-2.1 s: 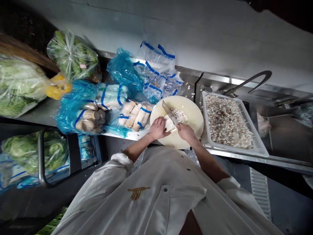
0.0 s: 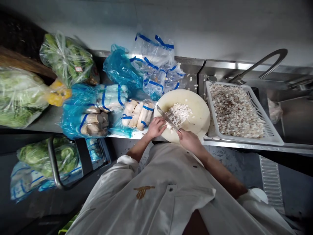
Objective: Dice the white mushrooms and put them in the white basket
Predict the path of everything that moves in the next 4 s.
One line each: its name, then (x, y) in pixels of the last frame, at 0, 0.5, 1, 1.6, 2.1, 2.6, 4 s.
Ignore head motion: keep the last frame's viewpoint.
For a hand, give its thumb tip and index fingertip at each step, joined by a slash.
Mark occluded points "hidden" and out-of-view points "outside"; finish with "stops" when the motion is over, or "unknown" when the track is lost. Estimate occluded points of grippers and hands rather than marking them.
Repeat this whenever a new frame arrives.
steel cleaver with black handle: (168, 119) (166, 122) (180, 125) (196, 128) (219, 135) (270, 133) hidden
batch of chopped white mushroom: (179, 115) (178, 116) (181, 114) (186, 109) (216, 109) (217, 105) (184, 112)
left hand: (166, 127)/(166, 123) (163, 126)/(164, 124) (180, 129)/(178, 115) (192, 122)/(191, 115) (212, 118)/(213, 113) (242, 103)/(241, 101) (201, 123)/(201, 110)

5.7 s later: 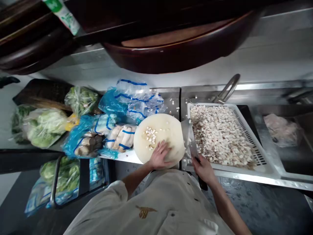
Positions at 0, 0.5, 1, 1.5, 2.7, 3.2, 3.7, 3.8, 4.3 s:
steel cleaver with black handle: (190, 140) (161, 141) (164, 148) (221, 159) (256, 169) (249, 167) (254, 167) (255, 168) (258, 168)
batch of chopped white mushroom: (151, 136) (153, 135) (160, 135) (221, 135) hidden hidden hidden hidden hidden
white plastic basket: (225, 137) (225, 137) (225, 137) (225, 137) (225, 137) (225, 137) (216, 139) (216, 140) (213, 139)
left hand: (172, 162)/(172, 149) (159, 139)/(153, 125) (161, 133)/(161, 128) (221, 135)/(222, 131) (231, 135)/(230, 127) (208, 117)/(208, 114) (206, 108)/(202, 105) (207, 107)/(204, 104) (215, 107)/(213, 106)
right hand: (191, 157)/(193, 162) (166, 152)/(167, 153) (162, 157)/(165, 159) (216, 168)/(219, 170) (253, 186)/(250, 194) (245, 184)/(245, 193) (250, 185)/(246, 192) (252, 184)/(247, 192) (255, 184)/(251, 192)

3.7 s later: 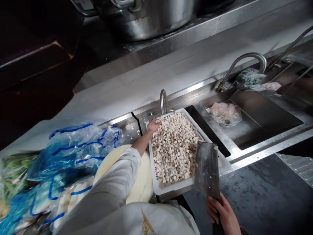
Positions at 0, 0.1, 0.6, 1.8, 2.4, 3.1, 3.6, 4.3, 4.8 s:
steel cleaver with black handle: (208, 170) (209, 169) (212, 168) (209, 174) (188, 164) (125, 177) (126, 179) (126, 181) (120, 192)
white king oyster mushroom: hidden hidden hidden hidden hidden (59, 212) (67, 209) (98, 199) (114, 197)
left hand: (161, 122)/(158, 120) (161, 120)/(159, 118) (167, 118)/(167, 117) (213, 181)/(223, 167) (187, 176)/(192, 162) (69, 214)/(66, 211) (81, 202)/(76, 194) (99, 204)/(99, 193) (116, 206)/(115, 192)
right hand: (209, 195)/(213, 204) (210, 194)/(213, 203) (212, 192)/(216, 201) (204, 206)/(210, 207) (187, 194)/(197, 198) (132, 193)/(135, 195) unknown

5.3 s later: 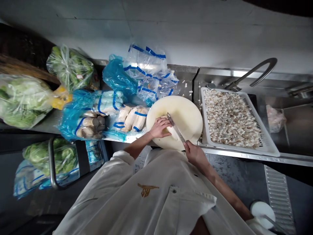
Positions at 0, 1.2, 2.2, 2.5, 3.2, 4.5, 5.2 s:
steel cleaver with black handle: (177, 129) (173, 127) (171, 126) (170, 126) (190, 119) (175, 127) (173, 127)
left hand: (171, 135)/(171, 127) (170, 133)/(171, 127) (168, 131)/(168, 126) (167, 130)/(168, 126) (168, 127)/(177, 120) (167, 132)/(167, 126) (168, 132)/(166, 125)
right hand: (184, 144)/(185, 148) (177, 138)/(179, 139) (177, 140)/(179, 142) (176, 139)/(177, 140) (193, 136)/(192, 137) (183, 139)/(183, 141) (181, 138)/(182, 140)

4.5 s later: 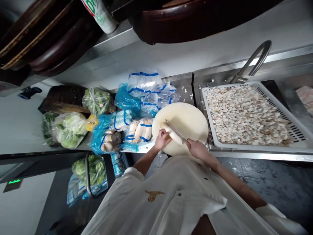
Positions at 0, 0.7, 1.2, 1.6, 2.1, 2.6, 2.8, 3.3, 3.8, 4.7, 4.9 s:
steel cleaver with black handle: (177, 132) (175, 132) (175, 134) (174, 131) (173, 132) (174, 133) (173, 132) (171, 132) (188, 120) (186, 125) (184, 124)
white king oyster mushroom: (173, 134) (173, 136) (174, 135) (173, 132) (173, 130) stops
left hand: (172, 139)/(170, 133) (172, 138)/(169, 132) (172, 138)/(170, 131) (171, 137)/(169, 131) (169, 136)/(169, 131) (169, 136)/(169, 131) (169, 136)/(169, 132) (168, 135)/(168, 131) (167, 131)/(160, 127) (179, 130)/(174, 120) (178, 130)/(173, 121)
right hand: (186, 143)/(188, 145) (184, 143)/(186, 144) (182, 142)/(184, 144) (182, 141)/(185, 144) (181, 142)/(183, 142) (182, 144)/(185, 146) (182, 144)/(185, 146) (178, 141)/(180, 142) (193, 137)/(194, 137) (196, 137)/(198, 140) (193, 137)/(194, 139)

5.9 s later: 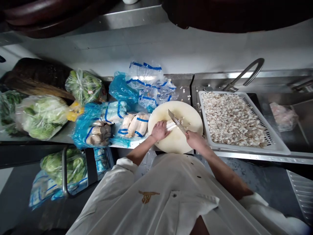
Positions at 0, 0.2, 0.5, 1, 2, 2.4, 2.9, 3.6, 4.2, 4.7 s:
steel cleaver with black handle: (178, 123) (177, 125) (176, 124) (171, 126) (169, 125) (168, 126) (166, 129) (163, 133) (162, 135) (184, 125)
left hand: (171, 131)/(168, 122) (170, 131)/(167, 122) (169, 133)/(166, 124) (166, 135)/(163, 125) (167, 135)/(163, 124) (164, 136)/(163, 130) (163, 137)/(163, 134) (160, 139)/(162, 138) (159, 142)/(161, 140) (167, 142)/(167, 128)
right hand: (186, 134)/(187, 137) (185, 136)/(185, 139) (183, 136)/(184, 139) (180, 138)/(181, 140) (178, 135)/(180, 138) (176, 138)/(178, 141) (174, 140)/(176, 143) (173, 143)/(175, 146) (172, 145)/(175, 148) (189, 140)/(190, 143)

